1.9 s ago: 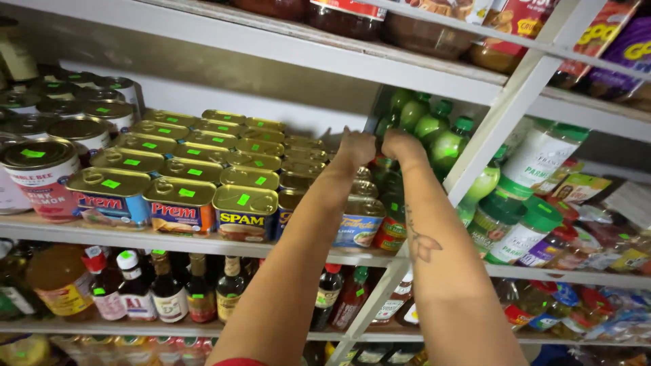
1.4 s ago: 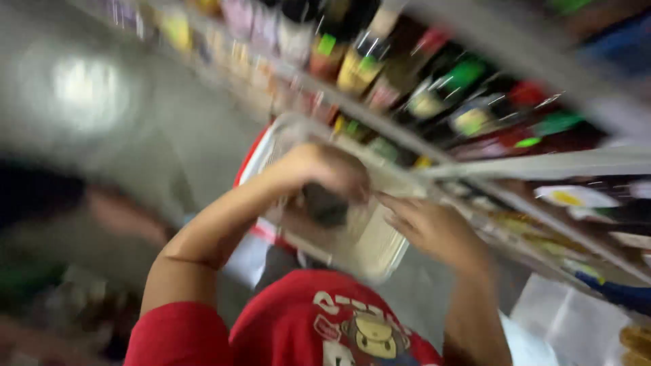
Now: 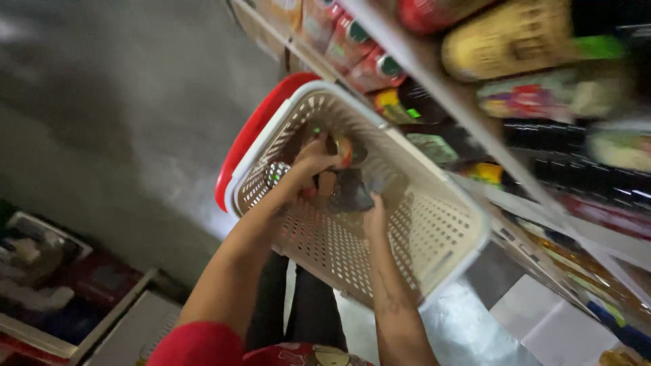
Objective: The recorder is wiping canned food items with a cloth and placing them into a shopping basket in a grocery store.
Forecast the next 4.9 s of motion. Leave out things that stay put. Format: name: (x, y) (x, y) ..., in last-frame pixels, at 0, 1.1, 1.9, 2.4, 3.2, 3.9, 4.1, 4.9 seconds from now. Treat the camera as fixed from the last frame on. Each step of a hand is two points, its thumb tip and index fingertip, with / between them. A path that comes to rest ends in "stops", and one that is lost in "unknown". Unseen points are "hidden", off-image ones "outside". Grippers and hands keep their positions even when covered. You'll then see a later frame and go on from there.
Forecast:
red and green pull-tab can: (343, 151) outside outside outside outside outside outside outside
gray cloth: (351, 191) outside outside outside outside outside outside (569, 339)
left hand: (346, 159)/(333, 130) outside outside outside outside outside outside outside
right hand: (370, 187)/(373, 188) outside outside outside outside outside outside outside

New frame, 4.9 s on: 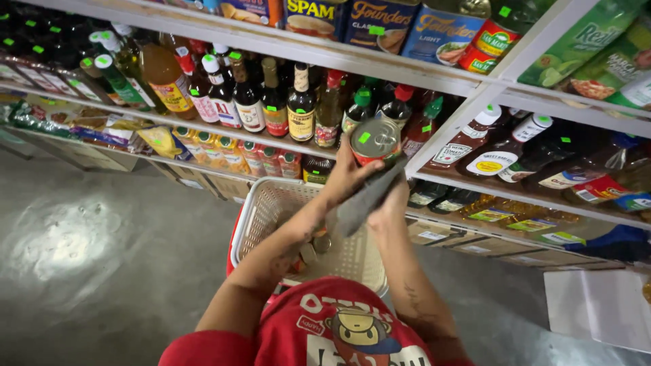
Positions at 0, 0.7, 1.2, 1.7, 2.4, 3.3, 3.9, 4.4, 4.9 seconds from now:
red and green pull-tab can: (375, 142) (373, 161) (376, 149) (382, 144) (375, 162) (391, 158) (373, 130) (368, 149) (355, 133)
gray cloth: (368, 198) (397, 160) (418, 164) (393, 174) (406, 145) (404, 143) (422, 152) (401, 127) (370, 127)
left hand: (388, 165)/(360, 127) (388, 190)/(368, 135) (353, 140)/(370, 141) (355, 134)/(385, 143) (384, 174)/(368, 144) (396, 152)/(374, 144) (381, 156)/(362, 110) (379, 178)/(367, 127) (351, 129)/(363, 133)
right hand: (398, 153)/(405, 151) (409, 141)/(411, 139) (442, 153)/(431, 140) (384, 171)/(395, 143) (413, 149)/(422, 145) (418, 167)/(410, 151) (419, 148)/(424, 146) (393, 108)/(413, 102) (360, 142)/(384, 121)

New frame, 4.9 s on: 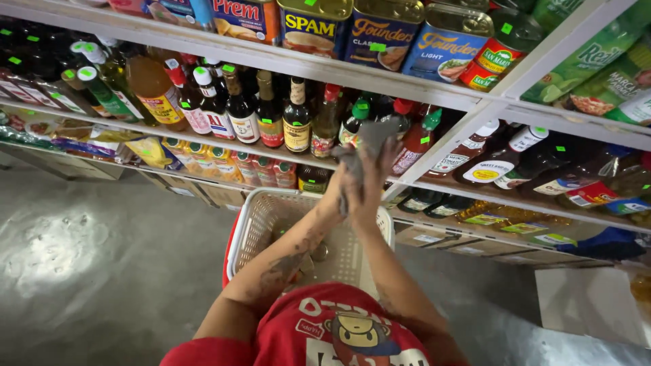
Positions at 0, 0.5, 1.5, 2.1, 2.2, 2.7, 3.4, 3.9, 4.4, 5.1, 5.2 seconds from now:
red and green pull-tab can: (354, 153) (380, 160) hidden (379, 153) (380, 150) (367, 158) (359, 153) (309, 148) (291, 162) (296, 168) (296, 167)
gray cloth: (370, 147) (393, 155) (370, 150) (399, 151) (398, 153) (388, 162) (379, 128) (357, 158) (321, 162) (315, 168) (322, 169)
left hand: (351, 149)/(362, 150) (372, 162)/(372, 146) (390, 183)/(384, 138) (384, 161)/(361, 138) (386, 160)/(362, 130) (381, 188)/(376, 135) (361, 165)/(347, 129) (319, 174)/(299, 120) (293, 188)/(278, 133) (311, 199)/(296, 143) (311, 200)/(295, 144)
right hand: (361, 162)/(384, 141) (418, 150)/(402, 141) (373, 149)/(378, 133) (416, 134)/(402, 126) (417, 136)/(397, 131) (386, 159)/(394, 149) (387, 136)/(395, 129) (366, 143)/(362, 141) (338, 151)/(323, 151) (320, 167)/(324, 150) (318, 167)/(325, 149)

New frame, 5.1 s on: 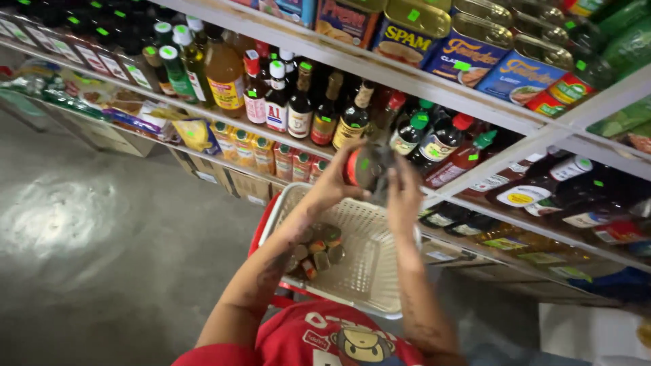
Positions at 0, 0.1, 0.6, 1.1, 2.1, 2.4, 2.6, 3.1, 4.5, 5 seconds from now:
red and green pull-tab can: (363, 168) (364, 167) (321, 160) (321, 142) (297, 124) (311, 148) (315, 153) (320, 153) (347, 156) (355, 162)
gray cloth: (384, 171) (393, 173) (339, 152) (346, 120) (325, 173) (329, 159) (339, 141) (343, 149) (387, 146) (382, 154)
left hand: (373, 200)/(367, 144) (373, 201)/(366, 144) (335, 189)/(334, 133) (324, 154)/(315, 120) (311, 158)/(290, 102) (321, 180)/(313, 120) (326, 184)/(318, 127) (328, 181)/(323, 127) (348, 192)/(347, 131) (364, 190)/(366, 137)
right hand: (391, 170)/(396, 154) (390, 169)/(398, 154) (331, 146)/(339, 145) (355, 141)/(353, 129) (342, 144)/(346, 146) (335, 136)/(343, 124) (326, 124)/(347, 111) (347, 134)/(347, 136) (405, 132)/(412, 133) (386, 145)/(390, 142)

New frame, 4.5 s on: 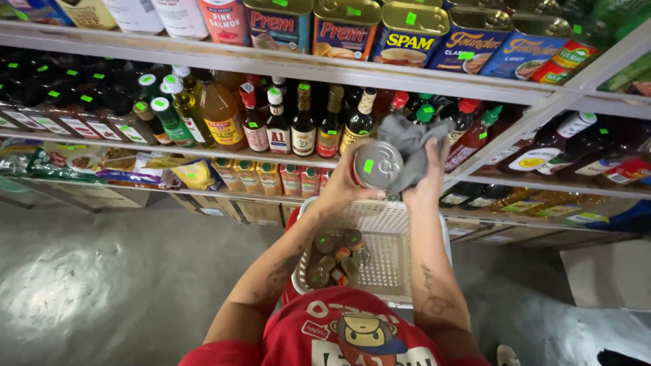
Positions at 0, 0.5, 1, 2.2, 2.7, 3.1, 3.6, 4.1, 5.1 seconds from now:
red and green pull-tab can: (376, 166) (384, 169) (392, 166) (451, 164) (544, 170) (578, 168) (595, 152) (631, 190) outside
gray cloth: (412, 147) (407, 155) (401, 155) (469, 178) (565, 176) (611, 164) (622, 160) (599, 222) outside
left hand: (386, 200)/(371, 142) (399, 194)/(389, 143) (406, 190)/(400, 140) (453, 194)/(450, 141) (545, 199)/(544, 143) (587, 196)/(592, 145) (623, 174)/(575, 130) (639, 221)/(619, 164) outside
right hand: (430, 131)/(431, 129) (409, 146)/(412, 142) (410, 153)/(412, 149) (466, 157)/(463, 151) (578, 179)/(589, 165) (603, 169)/(617, 157) (620, 168)/(635, 158) (621, 189)/(606, 186) outside

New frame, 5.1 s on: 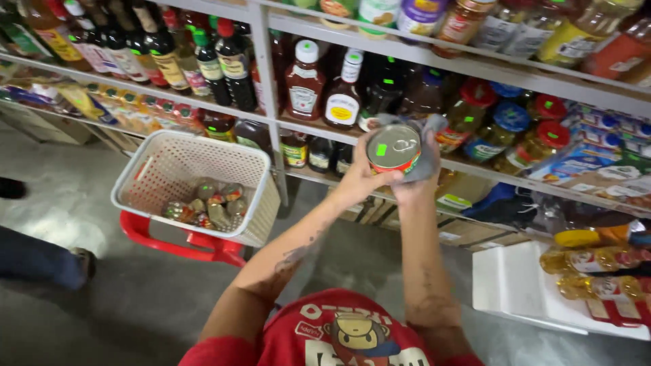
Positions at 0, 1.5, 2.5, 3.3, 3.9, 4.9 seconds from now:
red and green pull-tab can: (394, 150) (347, 142) (266, 96) outside outside outside
gray cloth: (423, 153) (387, 133) (269, 150) hidden hidden hidden
left hand: (407, 177)/(380, 128) (349, 160)/(338, 109) (270, 106)/(250, 62) outside outside outside
right hand: (433, 137)/(415, 127) (391, 125)/(395, 118) (273, 121)/(281, 109) outside outside outside

